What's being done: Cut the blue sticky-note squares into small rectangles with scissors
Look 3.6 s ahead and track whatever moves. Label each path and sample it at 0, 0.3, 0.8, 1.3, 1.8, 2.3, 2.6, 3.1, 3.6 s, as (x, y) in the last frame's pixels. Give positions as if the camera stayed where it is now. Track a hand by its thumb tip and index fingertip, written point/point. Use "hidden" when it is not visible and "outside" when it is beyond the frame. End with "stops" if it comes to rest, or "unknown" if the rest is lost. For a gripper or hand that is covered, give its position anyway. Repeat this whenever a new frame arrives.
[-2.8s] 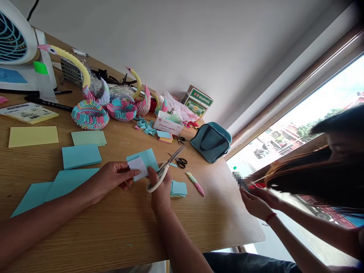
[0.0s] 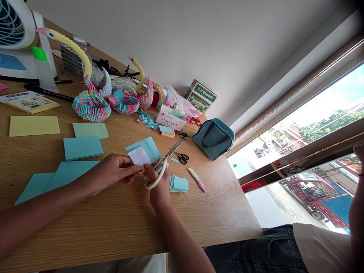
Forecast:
white-handled scissors: (162, 163) (162, 164) (163, 164) (163, 164) (162, 164) (158, 164) (142, 172) (137, 174) (137, 173)
blue sticky-note sheet: (146, 149) (146, 149) (146, 150) (147, 149) (146, 149) (135, 139) (126, 131) (131, 140) (131, 142)
small white paper template: (139, 158) (139, 158) (139, 159) (139, 158) (138, 158) (125, 145) (117, 138) (122, 147) (123, 147)
left hand: (145, 170)/(137, 175) (144, 171)/(138, 172) (142, 159)/(138, 166) (144, 161)/(135, 165) (143, 161)/(134, 166) (130, 148)/(122, 150) (122, 139)/(120, 138) (127, 145)/(130, 144) (129, 148)/(129, 146)
right hand: (146, 165)/(150, 168) (145, 165)/(151, 169) (146, 166)/(152, 170) (145, 165)/(153, 169) (144, 166)/(152, 169) (144, 167)/(145, 173) (132, 176)/(132, 185) (125, 179)/(131, 189) (127, 179)/(133, 190)

